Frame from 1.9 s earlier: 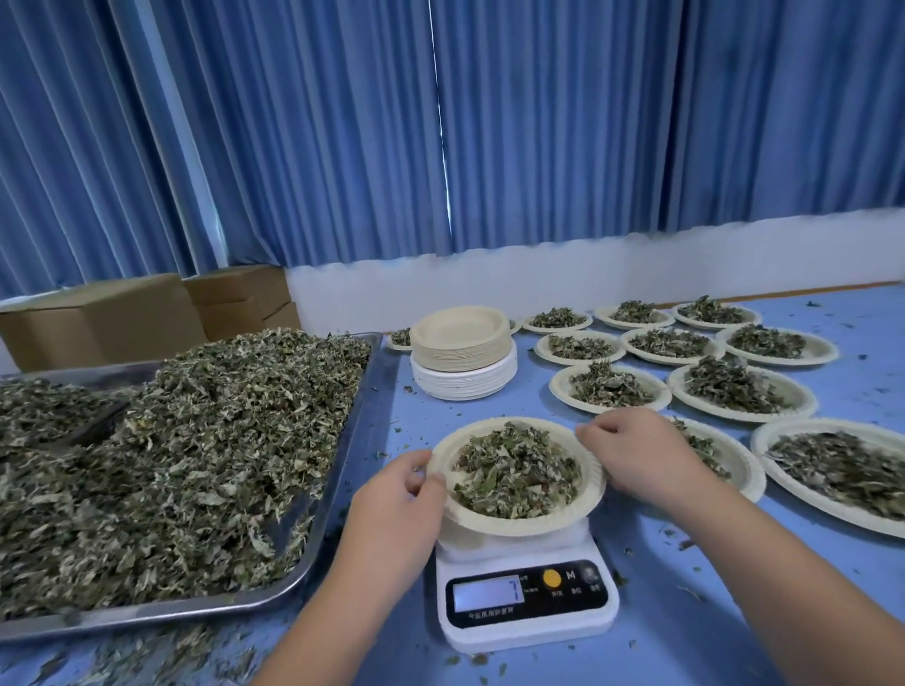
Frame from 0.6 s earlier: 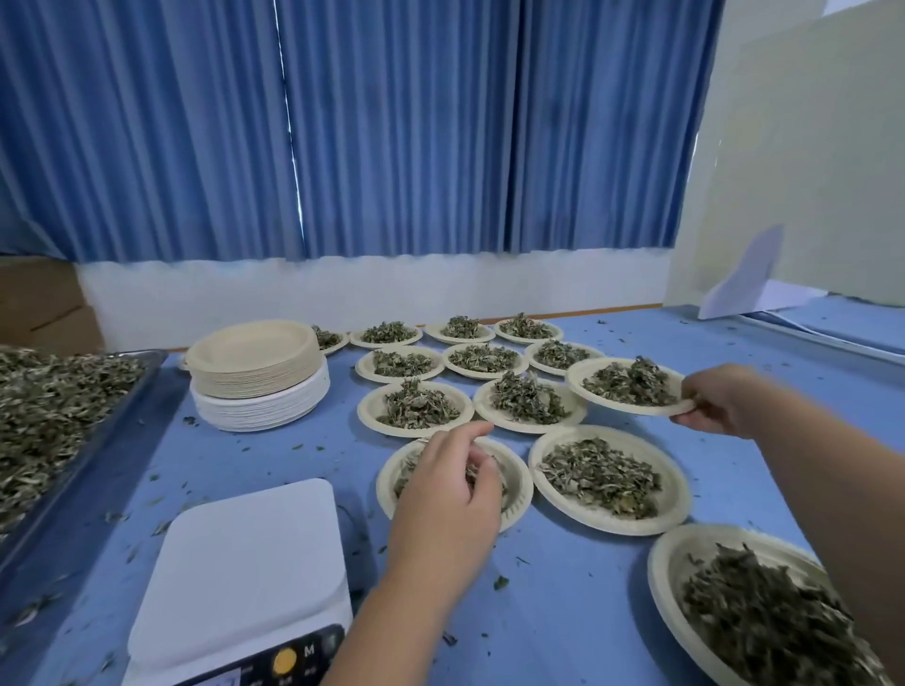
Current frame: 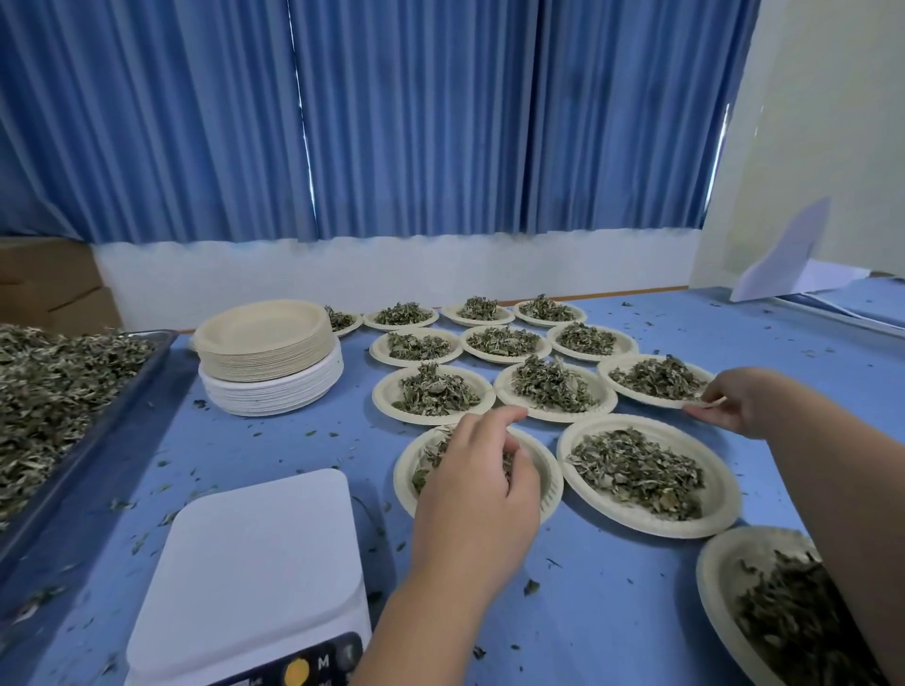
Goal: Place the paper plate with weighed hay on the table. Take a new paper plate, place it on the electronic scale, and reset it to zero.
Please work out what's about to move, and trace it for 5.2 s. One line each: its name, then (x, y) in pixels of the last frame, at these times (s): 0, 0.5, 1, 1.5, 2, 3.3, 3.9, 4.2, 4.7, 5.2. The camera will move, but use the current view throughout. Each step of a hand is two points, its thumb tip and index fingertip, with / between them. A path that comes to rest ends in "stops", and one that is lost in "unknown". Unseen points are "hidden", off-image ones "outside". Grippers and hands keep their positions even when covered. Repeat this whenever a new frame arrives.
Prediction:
paper plate with hay: (656, 380) (656, 383) (616, 390) stops
beige paper plate: (260, 327) (260, 327) (260, 327) (260, 327) (242, 326) (237, 312) (181, 329) (258, 458) (259, 543) (268, 541)
left hand: (525, 443)/(536, 404) (520, 443)/(535, 404) (232, 430)/(265, 408) (135, 503)/(167, 483) (137, 509)/(151, 486) (149, 506)/(161, 479) (111, 496)/(133, 470) (61, 473)/(125, 480) (104, 523)/(131, 505) outside
right hand: (703, 401)/(704, 398) (692, 396)/(693, 387) (470, 372)/(471, 379) (273, 400)/(269, 406) (236, 359)/(254, 325) (266, 306)/(265, 322) (233, 324)/(222, 338) (308, 437)/(310, 458) (301, 532)/(294, 542) (344, 478)/(329, 494)

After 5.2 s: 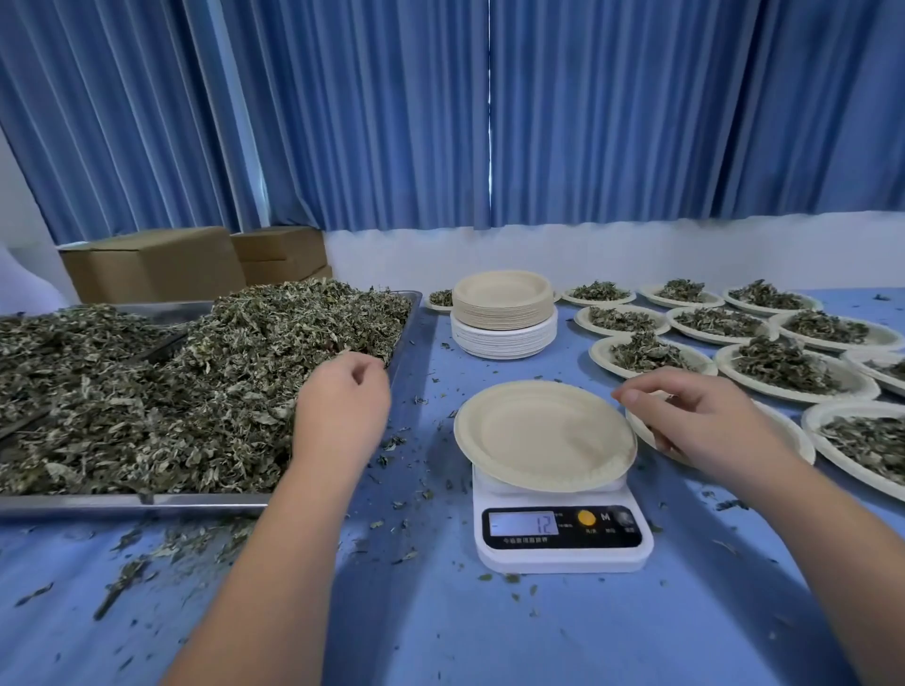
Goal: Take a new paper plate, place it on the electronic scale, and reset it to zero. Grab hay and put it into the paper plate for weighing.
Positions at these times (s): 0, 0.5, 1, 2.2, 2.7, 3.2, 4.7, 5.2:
handful of hay: hidden hidden hidden (331, 461) (496, 379) (539, 446) stops
handful of hay: hidden hidden hidden hidden hidden hidden (341, 444) (356, 391)
left hand: (368, 361)/(388, 363) (383, 378)/(367, 393) (390, 402)/(363, 442) (361, 436)/(321, 474) (505, 328)/(476, 369) (547, 369)/(547, 370) (331, 451)/(357, 445) (364, 394)/(386, 386)
right hand: (623, 392)/(615, 399) (623, 389)/(613, 407) (634, 381)/(623, 404) (637, 385)/(627, 413) stops

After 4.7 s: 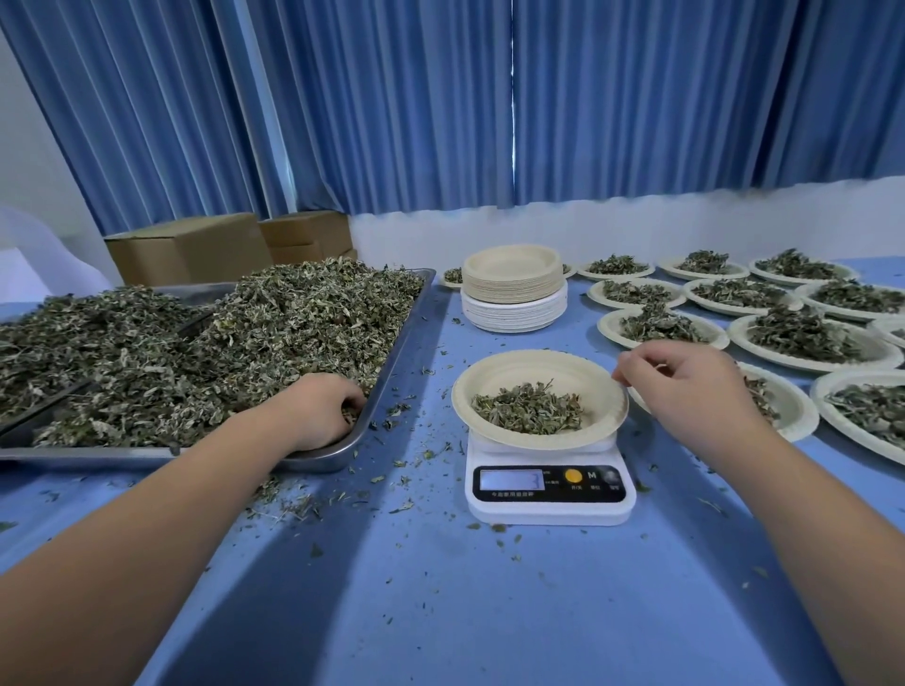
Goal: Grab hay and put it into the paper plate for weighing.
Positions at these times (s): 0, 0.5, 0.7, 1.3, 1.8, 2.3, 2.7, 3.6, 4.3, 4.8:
handful of hay: (349, 410) (359, 358) (404, 327) (535, 390) hidden hidden hidden hidden hidden hidden
left hand: (339, 415)/(364, 411) (366, 361)/(385, 353) (414, 332)/(433, 320) (534, 322)/(549, 315) (410, 399)/(420, 390) (404, 422)/(395, 426) (390, 416)/(395, 426) (464, 324)/(482, 309) (339, 420)/(379, 369) (330, 408)/(349, 414)

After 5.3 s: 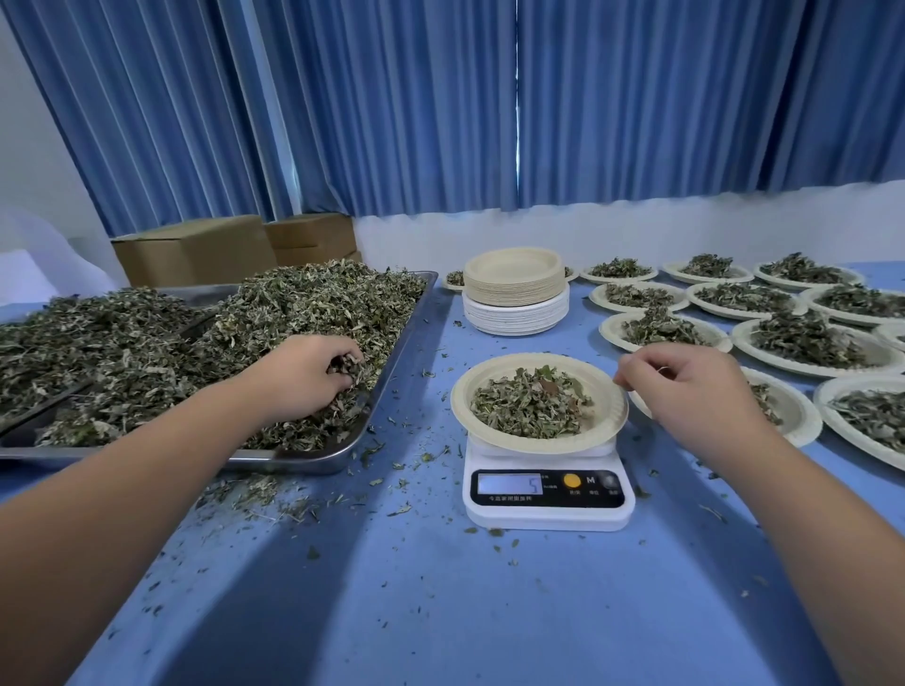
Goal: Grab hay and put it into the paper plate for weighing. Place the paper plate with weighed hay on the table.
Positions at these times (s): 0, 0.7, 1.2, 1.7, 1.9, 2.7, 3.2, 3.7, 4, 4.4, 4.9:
beige paper plate: (539, 403) (539, 403) (539, 403) (539, 403) (539, 403) (564, 375) (655, 361) outside outside outside outside
handful of hay: (344, 368) (493, 345) (503, 374) hidden hidden hidden hidden hidden hidden hidden hidden
left hand: (351, 374)/(364, 364) (504, 339)/(511, 315) (460, 304)/(475, 298) (441, 351)/(454, 344) (445, 351)/(454, 344) (479, 361)/(499, 350) (557, 361)/(581, 346) outside (899, 440)/outside (854, 428)/(900, 416) (855, 423)/(903, 408)
right hand: (625, 359)/(614, 388) (625, 357)/(614, 386) (626, 356)/(617, 386) (629, 344)/(624, 383) (635, 353)/(635, 385) (636, 355)/(628, 348) (740, 356)/(731, 348) outside outside outside outside

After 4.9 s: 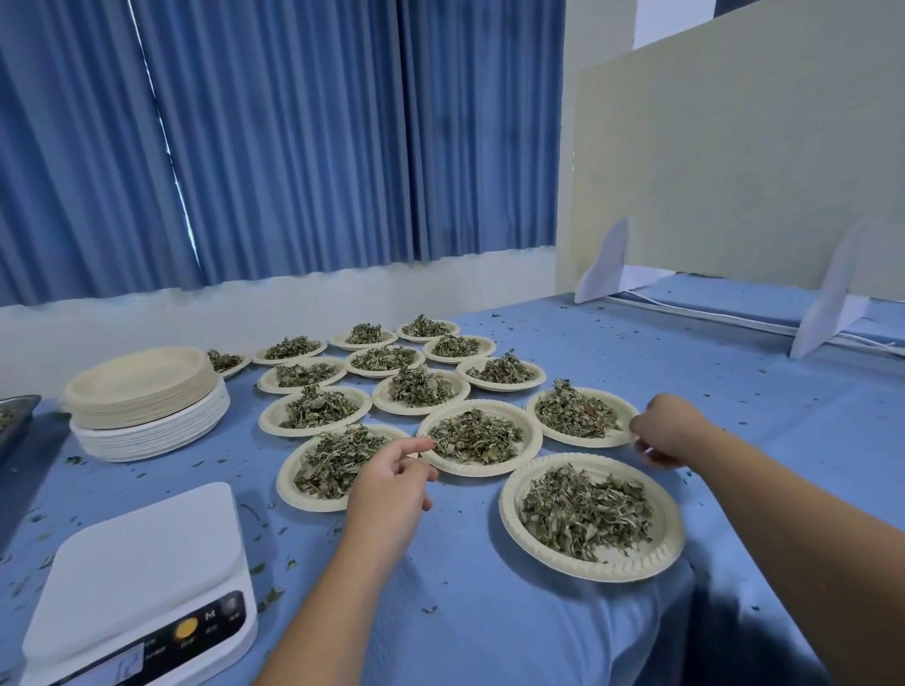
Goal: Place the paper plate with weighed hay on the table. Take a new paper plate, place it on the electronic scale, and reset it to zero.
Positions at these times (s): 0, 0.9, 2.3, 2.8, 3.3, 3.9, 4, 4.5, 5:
beige paper plate: (583, 417) (483, 419) hidden hidden hidden hidden hidden hidden hidden
beige paper plate: (139, 376) (139, 376) (106, 372) (92, 382) (76, 529) (126, 553) (124, 555) stops
left hand: (414, 458)/(433, 438) outside/(23, 499) (9, 530)/(29, 527) (20, 530)/(34, 524) outside outside/(23, 527) outside/(11, 531) outside outside
right hand: (650, 430)/(646, 440) (235, 446)/(214, 462) (149, 372)/(136, 382) (153, 373)/(138, 383) (188, 444)/(172, 494) (205, 468)/(201, 457) (205, 467)/(205, 457) (227, 442)/(224, 453) (244, 436)/(238, 453)

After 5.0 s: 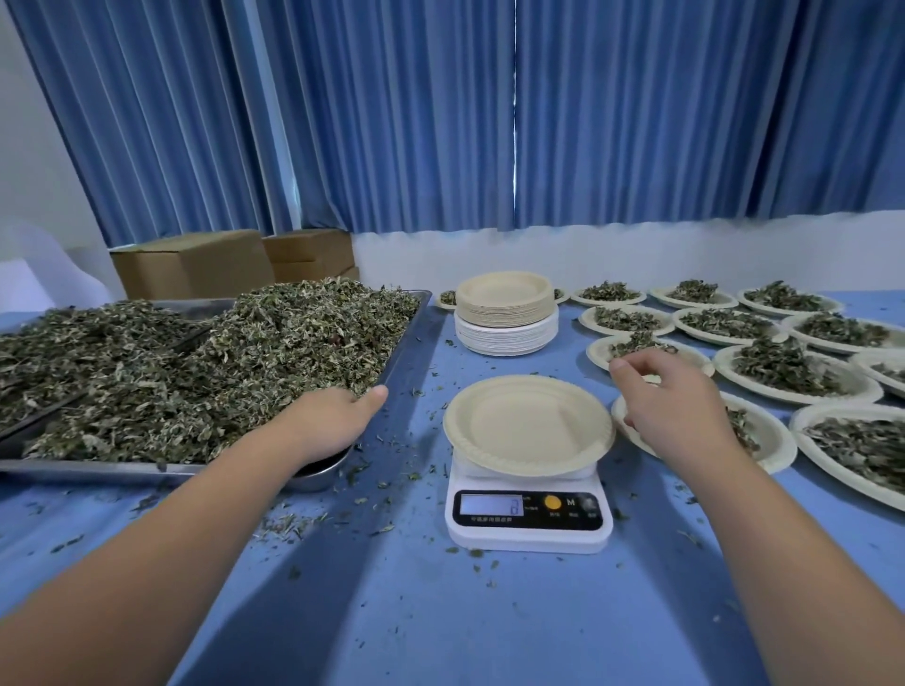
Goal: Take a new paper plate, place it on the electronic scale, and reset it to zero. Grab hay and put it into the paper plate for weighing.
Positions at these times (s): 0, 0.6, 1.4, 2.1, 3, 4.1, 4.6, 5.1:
handful of hay: hidden hidden hidden hidden (299, 412) (530, 416) stops
left hand: (386, 384)/(357, 426) (380, 421)/(357, 427) (383, 425)/(355, 428) (384, 433)/(352, 429) (343, 372)/(315, 370) (487, 335)/(483, 350) (351, 406)/(313, 444) (387, 419)/(347, 457)
right hand: (614, 359)/(607, 374) (629, 420)/(651, 442) (612, 469)/(640, 500) (584, 505)/(628, 535) (627, 404)/(629, 433) (616, 390)/(615, 419) stops

